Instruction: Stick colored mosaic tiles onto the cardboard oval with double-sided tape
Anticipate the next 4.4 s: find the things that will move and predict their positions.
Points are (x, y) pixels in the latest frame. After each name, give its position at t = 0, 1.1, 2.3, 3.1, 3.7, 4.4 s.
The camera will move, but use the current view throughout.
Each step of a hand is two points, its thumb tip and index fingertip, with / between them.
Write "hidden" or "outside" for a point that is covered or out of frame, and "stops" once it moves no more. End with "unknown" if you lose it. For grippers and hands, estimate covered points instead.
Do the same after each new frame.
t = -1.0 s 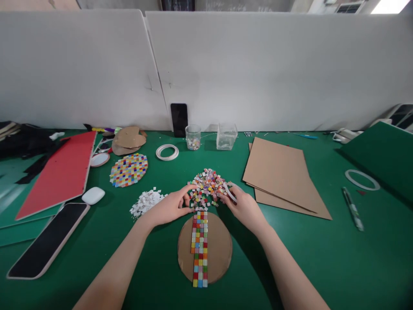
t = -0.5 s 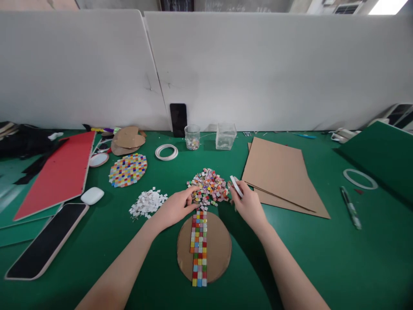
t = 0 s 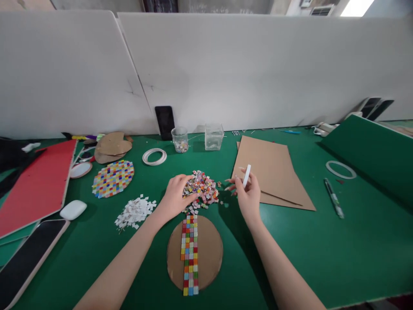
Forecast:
white double-sided tape roll: (247, 177) (241, 187) (239, 186) (238, 187) (239, 187) (245, 185)
left hand: (196, 191)/(194, 178) (188, 165)/(191, 172) (191, 171)/(197, 170) (196, 177)/(200, 168) (200, 177)/(201, 178) (214, 190)/(217, 180)
right hand: (236, 177)/(239, 170) (222, 181)/(215, 180) (221, 183)/(215, 179) (220, 184)/(215, 180) (221, 185)/(216, 180) (227, 181)/(223, 193)

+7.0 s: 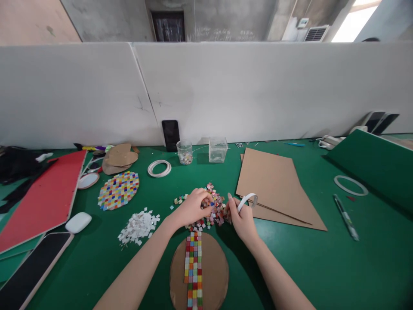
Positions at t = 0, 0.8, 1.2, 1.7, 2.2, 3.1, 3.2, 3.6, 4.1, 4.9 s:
white double-sided tape roll: (247, 202) (239, 202) (234, 204) (237, 205) (226, 202) (200, 213) (199, 213) (205, 213) stops
pile of colored mosaic tiles: (210, 208) (197, 204) stops
small blue mosaic tile: (212, 204) (225, 205) hidden hidden hidden hidden hidden hidden hidden hidden
left hand: (213, 206)/(213, 206) (228, 215)/(223, 213) (222, 204)/(222, 213) (215, 200)/(216, 211) (204, 203)/(203, 213) (193, 210)/(195, 220) (194, 208)/(199, 215) (195, 211)/(202, 203) (199, 216)/(207, 222) (198, 213)/(204, 204)
right hand: (228, 198)/(228, 214) (226, 199)/(225, 216) (223, 201)/(223, 218) (220, 203)/(221, 212) (207, 206)/(210, 214) (189, 216)/(188, 216) (191, 215)/(187, 214) (197, 214)/(192, 206) (199, 218)/(193, 212) (199, 215)/(192, 208)

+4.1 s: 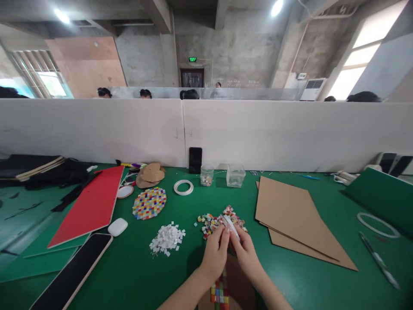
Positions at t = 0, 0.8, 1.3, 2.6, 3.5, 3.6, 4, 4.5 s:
white double-sided tape roll: (231, 227) (231, 226) hidden (235, 226) (233, 227) (238, 223) stops
left hand: (228, 229)/(234, 237) (226, 227)/(229, 221) (229, 223)/(233, 224) (229, 223)/(225, 238) (224, 220)/(219, 235) (215, 212)/(209, 229) (214, 220)/(208, 234) (215, 222)/(214, 240)

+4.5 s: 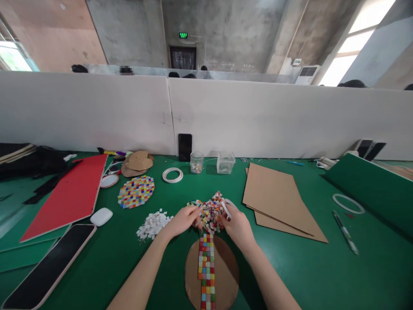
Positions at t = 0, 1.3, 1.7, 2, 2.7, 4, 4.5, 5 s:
white double-sided tape roll: (226, 209) (222, 213) (246, 202) (235, 209) (239, 207) (245, 203) (218, 222) (213, 219)
left hand: (202, 209)/(201, 225) (205, 208)/(207, 223) (200, 204)/(196, 217) (199, 204)/(197, 216) (191, 198)/(191, 210) (187, 191)/(189, 204) (210, 217)/(205, 232) (211, 222)/(207, 235)
right hand: (220, 213)/(219, 209) (217, 213)/(215, 221) (239, 201)/(237, 207) (230, 206)/(230, 212) (234, 204)/(232, 210) (238, 199)/(231, 204) (212, 216)/(215, 238) (214, 220)/(213, 239)

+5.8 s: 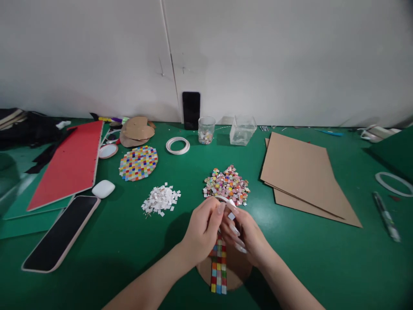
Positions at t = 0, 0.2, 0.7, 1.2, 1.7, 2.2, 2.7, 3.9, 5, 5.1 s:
white double-sided tape roll: (226, 205) (227, 204) (232, 201) (234, 200) (234, 201) (232, 203) (233, 202) stops
left hand: (221, 205)/(218, 224) (221, 208)/(221, 223) (225, 212)/(226, 221) stops
right hand: (230, 204)/(232, 231) (230, 203)/(232, 231) (231, 202)/(231, 219) (233, 202)/(233, 217) (231, 203)/(233, 218) (232, 201)/(234, 219) (231, 202)/(233, 220) stops

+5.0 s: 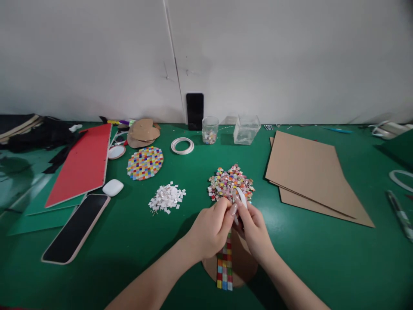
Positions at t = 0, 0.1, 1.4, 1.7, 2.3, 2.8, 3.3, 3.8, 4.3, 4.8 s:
white double-sided tape roll: (241, 199) (241, 199) (241, 199) (241, 198) (241, 198) (242, 198) (243, 197) (250, 198) (248, 200) (248, 202)
right hand: (236, 199)/(236, 215) (236, 200)/(235, 216) (236, 202)/(234, 215) (237, 201)/(233, 213) (237, 202)/(236, 215) (237, 201)/(235, 215) (237, 202)/(235, 215) (238, 206)/(233, 218) (231, 208)/(230, 221) (231, 211)/(227, 221)

